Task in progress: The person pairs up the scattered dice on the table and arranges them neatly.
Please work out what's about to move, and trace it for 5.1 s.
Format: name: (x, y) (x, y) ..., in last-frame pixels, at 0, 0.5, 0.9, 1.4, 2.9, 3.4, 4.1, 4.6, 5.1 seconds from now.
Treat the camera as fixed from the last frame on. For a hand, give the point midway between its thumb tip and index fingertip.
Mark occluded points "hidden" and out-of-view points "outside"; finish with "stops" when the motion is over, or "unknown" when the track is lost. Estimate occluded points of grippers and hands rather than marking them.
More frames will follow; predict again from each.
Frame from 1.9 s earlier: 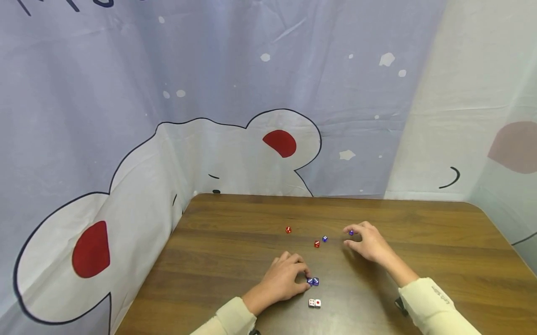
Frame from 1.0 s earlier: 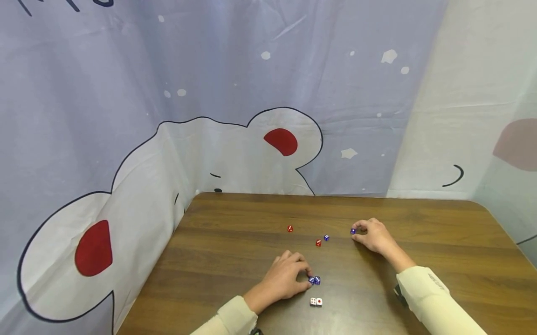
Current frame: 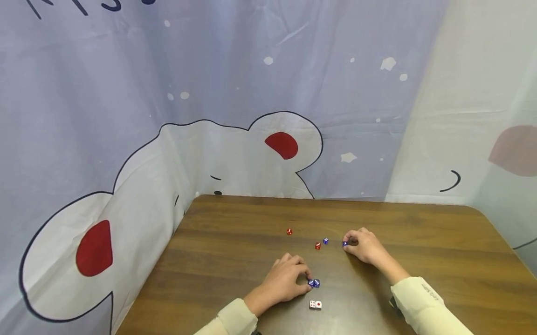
small blue die: (345, 244) (338, 254) (327, 262) (321, 268) stops
small blue die: (326, 241) (326, 241) (326, 241) (326, 241) hidden hidden (310, 241) (306, 245) (304, 253)
left hand: (307, 281) (308, 281) (307, 281) (308, 282) (322, 240) (317, 236) (307, 240) (302, 245) (301, 254)
right hand: (340, 244) (333, 255) (324, 263) (318, 268) (315, 272) stops

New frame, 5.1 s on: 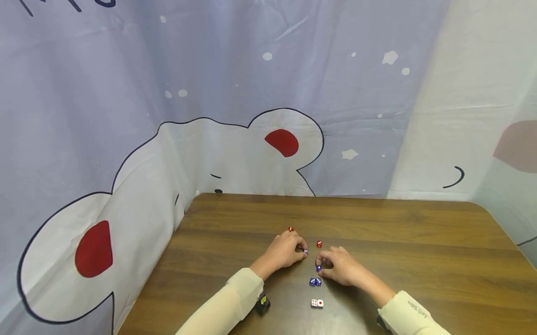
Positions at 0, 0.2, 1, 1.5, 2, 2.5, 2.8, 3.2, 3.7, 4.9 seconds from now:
small blue die: (305, 251) (306, 256) (310, 267) stops
red die: (291, 229) (291, 229) (291, 229) (291, 229) (291, 229) (291, 229) (291, 229) (291, 229) (290, 230) (298, 242)
left hand: (303, 252) (303, 256) (306, 267) (307, 269) (308, 269) (304, 266) (294, 246) (290, 235) (288, 230) (296, 242)
right hand: (315, 269) (316, 269) (314, 269) (314, 269) (313, 269) (315, 266) (318, 254) (319, 247) (317, 243) (315, 251)

